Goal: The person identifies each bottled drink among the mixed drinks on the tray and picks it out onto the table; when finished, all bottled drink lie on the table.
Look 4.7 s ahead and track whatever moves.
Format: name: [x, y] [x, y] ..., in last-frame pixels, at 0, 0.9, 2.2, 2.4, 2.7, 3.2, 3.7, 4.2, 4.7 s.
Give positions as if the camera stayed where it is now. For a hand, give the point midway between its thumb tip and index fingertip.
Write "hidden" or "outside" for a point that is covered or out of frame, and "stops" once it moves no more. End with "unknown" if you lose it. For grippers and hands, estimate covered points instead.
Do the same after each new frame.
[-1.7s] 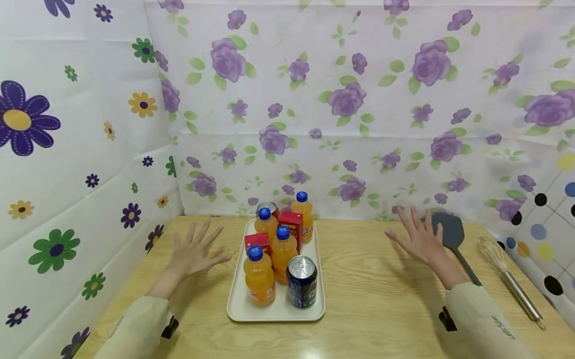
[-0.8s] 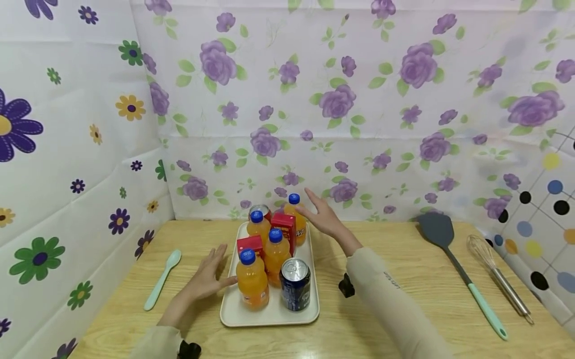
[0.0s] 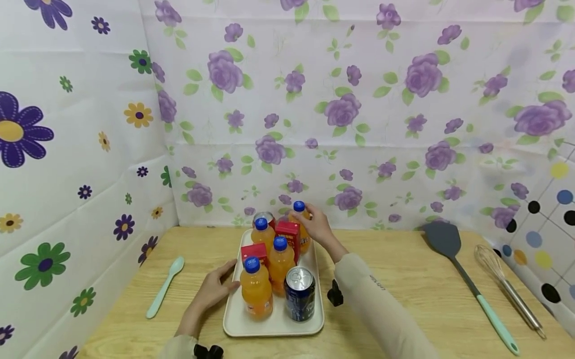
orange drink bottle with blue cap: [302, 227] [303, 219] [399, 213] [402, 216] [407, 224] stops
right hand: [293, 207] [296, 200] [394, 189] [399, 194] [403, 200] [409, 205] [410, 189] [363, 180] [290, 198]

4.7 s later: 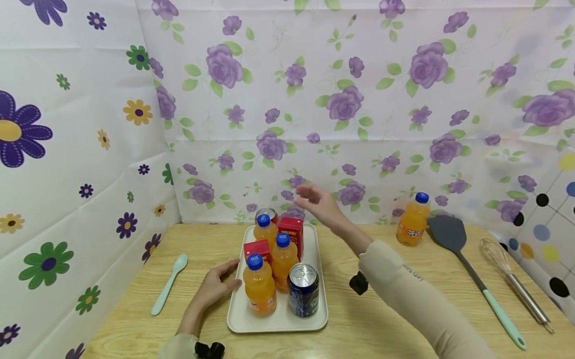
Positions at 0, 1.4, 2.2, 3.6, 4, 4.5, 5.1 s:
orange drink bottle with blue cap: [265, 233] [264, 235] [259, 207] [360, 204] [365, 212] [371, 221] [370, 221]
right hand: [292, 194] [255, 221] [253, 177] [354, 177] [360, 186] [367, 194] [366, 195]

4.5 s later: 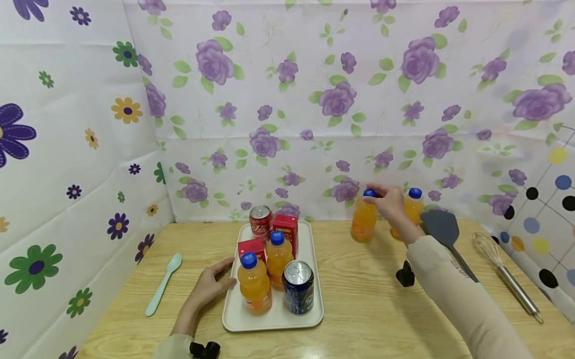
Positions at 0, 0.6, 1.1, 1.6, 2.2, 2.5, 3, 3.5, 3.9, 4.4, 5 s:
orange drink bottle with blue cap: [279, 259] [279, 259] [279, 259] [279, 259] [279, 259] [279, 259] [279, 260] [279, 260] [279, 260] [286, 244] [348, 220]
right hand: [360, 190] [360, 191] [365, 181] [325, 198] [284, 226] [276, 230] [269, 235] [270, 237] [270, 236] [282, 218] [347, 190]

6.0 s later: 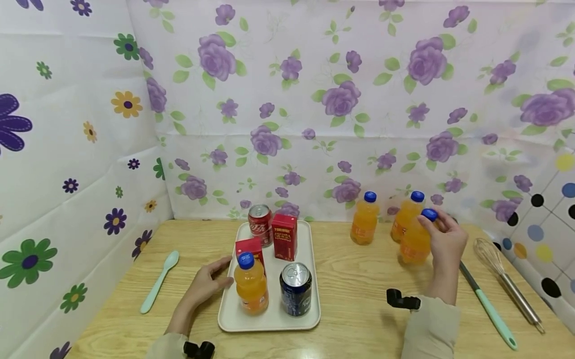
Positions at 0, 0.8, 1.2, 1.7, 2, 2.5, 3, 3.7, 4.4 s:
orange drink bottle with blue cap: [418, 238] [425, 243] [423, 244] [419, 250] stops
right hand: [420, 209] [427, 213] [428, 212] [429, 199] [402, 192] [328, 198] [254, 234] [236, 259] [238, 260]

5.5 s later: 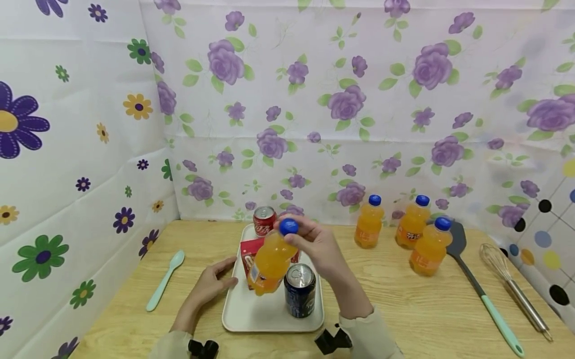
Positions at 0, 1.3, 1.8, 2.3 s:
orange drink bottle with blue cap: [272, 259] [394, 235] [390, 245] [384, 251]
right hand: [277, 226] [391, 205] [385, 216] [382, 221]

